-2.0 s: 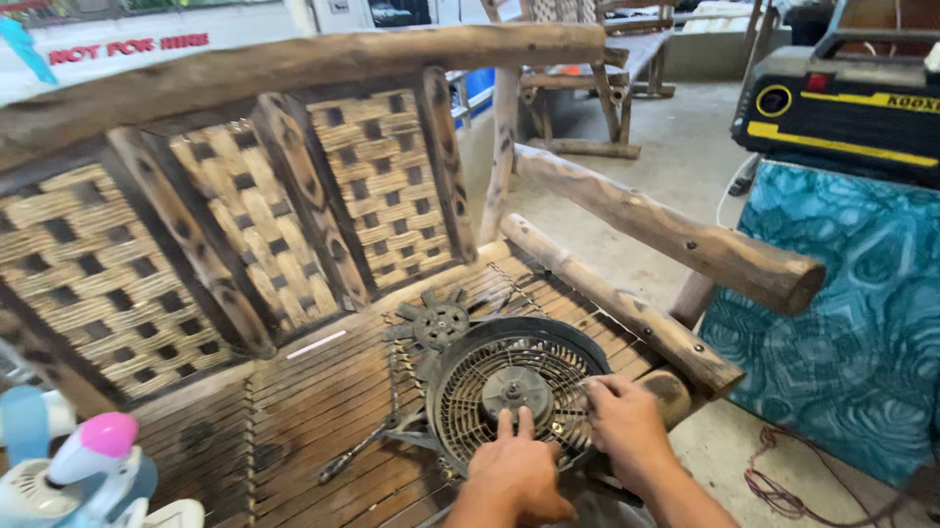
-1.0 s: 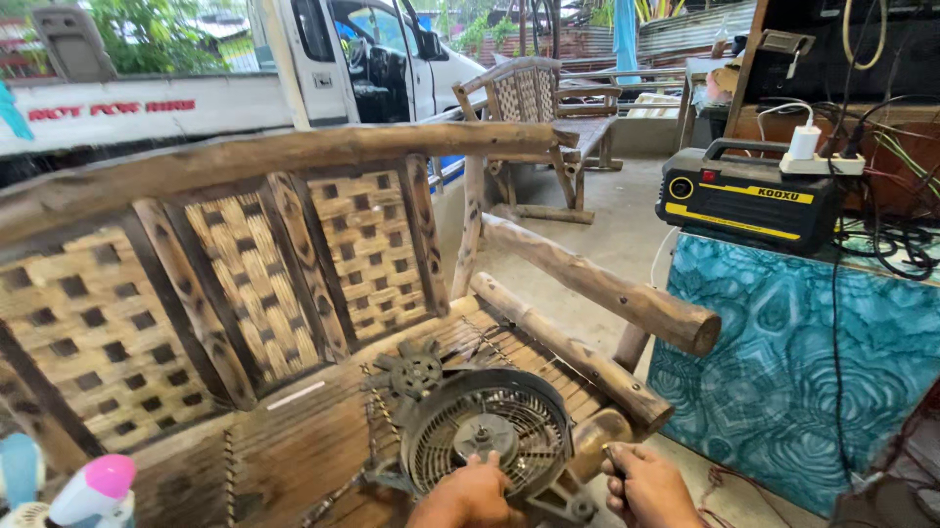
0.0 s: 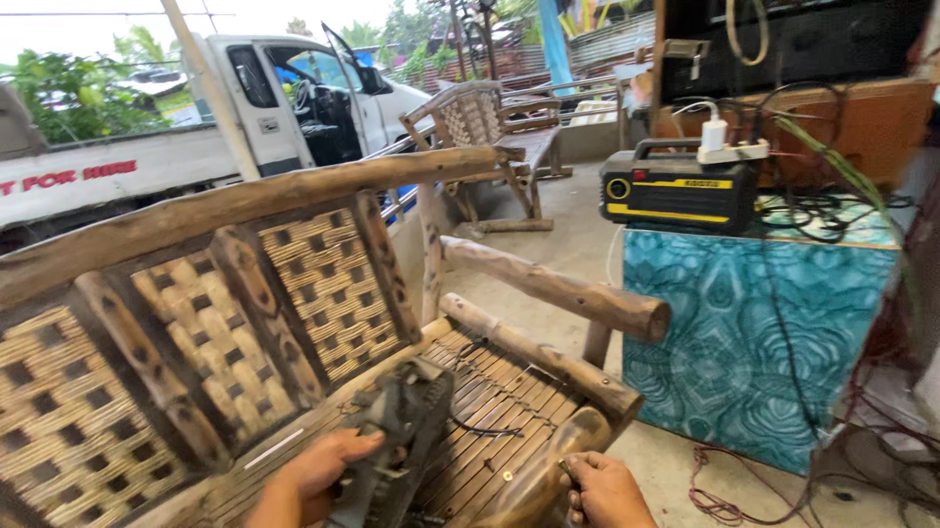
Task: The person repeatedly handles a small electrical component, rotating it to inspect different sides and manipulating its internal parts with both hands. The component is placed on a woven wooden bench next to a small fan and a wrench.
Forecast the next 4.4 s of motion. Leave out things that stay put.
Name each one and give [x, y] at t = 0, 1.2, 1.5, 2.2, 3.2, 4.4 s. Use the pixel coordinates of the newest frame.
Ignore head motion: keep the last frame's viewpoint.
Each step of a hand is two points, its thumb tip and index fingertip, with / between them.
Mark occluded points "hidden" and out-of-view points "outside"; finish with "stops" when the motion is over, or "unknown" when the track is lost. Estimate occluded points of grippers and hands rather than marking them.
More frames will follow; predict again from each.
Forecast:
black radiator fan shroud with motor: [394, 444] [447, 487] [442, 485] [449, 481] [452, 479] [451, 472]
small metal bolt: [562, 463] [485, 444] [465, 452] hidden [497, 432] hidden
left hand: [384, 435]/[392, 453] [405, 478]/[404, 467] [428, 523]/[433, 495] [430, 526]/[444, 491] [461, 509]/[442, 449] [464, 505]/[445, 460]
right hand: [566, 459]/[563, 470] [492, 450]/[482, 446] [469, 457]/[466, 461] [487, 490]/[477, 486] [505, 438]/[506, 427] [479, 471]/[471, 459]

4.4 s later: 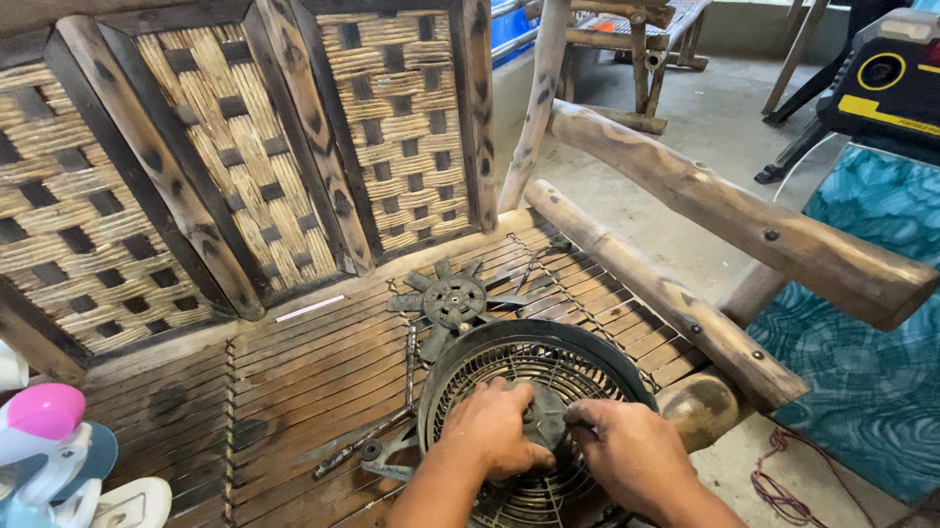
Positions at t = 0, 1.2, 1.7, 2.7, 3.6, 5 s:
left hand: [547, 467]/[525, 399] [559, 463]/[502, 384] [515, 460]/[508, 399] [514, 463]/[495, 405] [517, 461]/[498, 407] [561, 516]/[529, 464]
right hand: [575, 432]/[563, 411] [579, 434]/[568, 411] [574, 431]/[563, 412] [564, 464]/[549, 444] [546, 473]/[529, 455] [559, 464]/[542, 458]

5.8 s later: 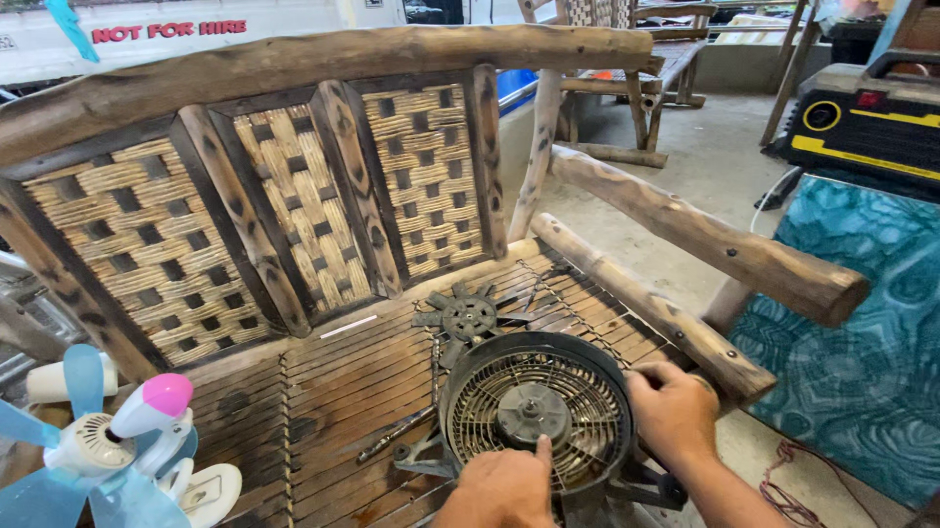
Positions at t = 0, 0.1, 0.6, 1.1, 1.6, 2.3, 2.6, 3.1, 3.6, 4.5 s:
black radiator fan shroud with motor: [533, 414] [535, 412] [535, 410] [550, 368] [498, 372] [524, 346] [524, 348] [512, 345] stops
small metal bolt: [626, 373] [640, 378] [640, 395] hidden hidden hidden hidden hidden [559, 408] [535, 376]
left hand: [554, 499]/[533, 438] [552, 525]/[532, 431] [557, 527]/[532, 454] [576, 415]/[554, 411] [502, 360]/[515, 376] [534, 383]/[539, 386] [546, 379]/[546, 386] [538, 368]/[542, 381] [544, 369]/[541, 377] [522, 358]/[534, 372]
right hand: [631, 377]/[634, 375] [647, 376]/[652, 376] [651, 394]/[656, 404] [664, 329]/[653, 345] [558, 404]/[556, 415] [550, 382]/[541, 367] [555, 388]/[542, 379] [547, 412]/[526, 387] [573, 390]/[569, 397] [549, 368]/[548, 369]

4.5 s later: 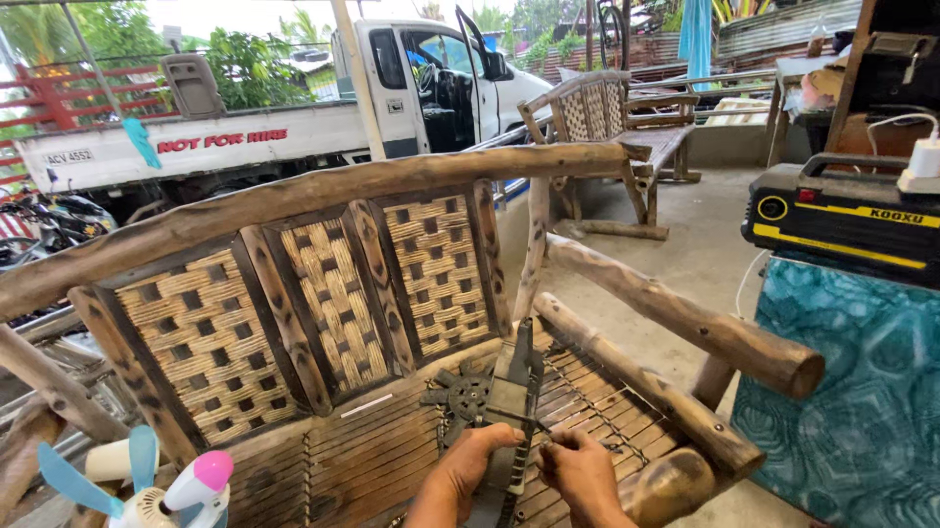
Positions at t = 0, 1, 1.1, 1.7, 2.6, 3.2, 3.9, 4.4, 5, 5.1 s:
black radiator fan shroud with motor: [510, 418] [481, 426] [481, 424] [480, 424] [482, 423] [496, 422] [492, 425] [486, 421] stops
small metal bolt: [535, 447] [519, 435] [519, 433] [516, 433] hidden hidden hidden hidden hidden hidden
left hand: [514, 431]/[528, 444] [484, 426]/[506, 446] [482, 424]/[503, 445] [479, 425]/[501, 443] [487, 429]/[503, 445] [498, 429]/[515, 449] [492, 426]/[512, 451] [482, 425]/[503, 446] [472, 424]/[497, 443] [472, 422]/[497, 441]
right hand: [547, 439]/[547, 440] [523, 436]/[524, 438] [521, 433]/[523, 435] [517, 435]/[511, 439] [515, 442]/[514, 441] [531, 447]/[526, 450] [522, 452]/[518, 445] [517, 449]/[513, 443] stops

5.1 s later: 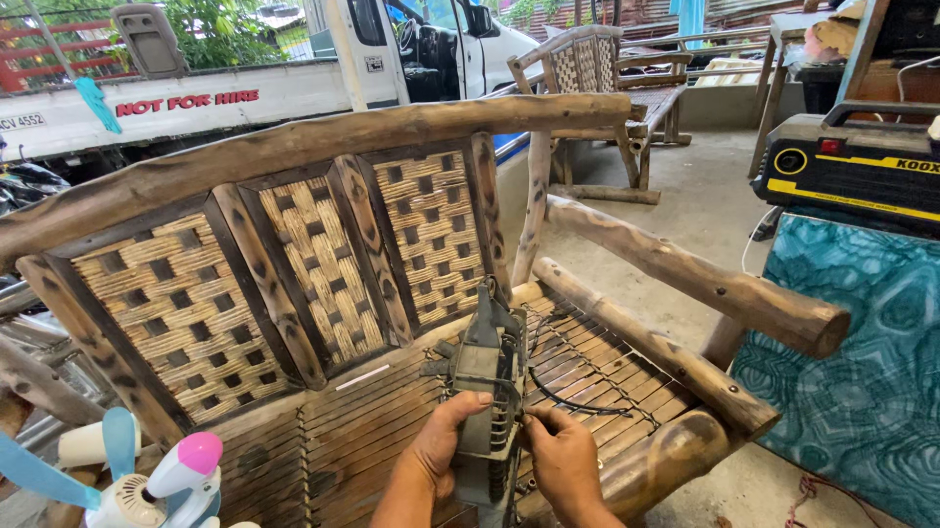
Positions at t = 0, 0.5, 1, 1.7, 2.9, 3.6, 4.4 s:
right hand: [527, 418]/[517, 416] [562, 457]/[564, 457] [553, 490]/[552, 481] outside/[515, 527] outside/[518, 513] [540, 409]/[533, 402] [534, 417]/[527, 409]

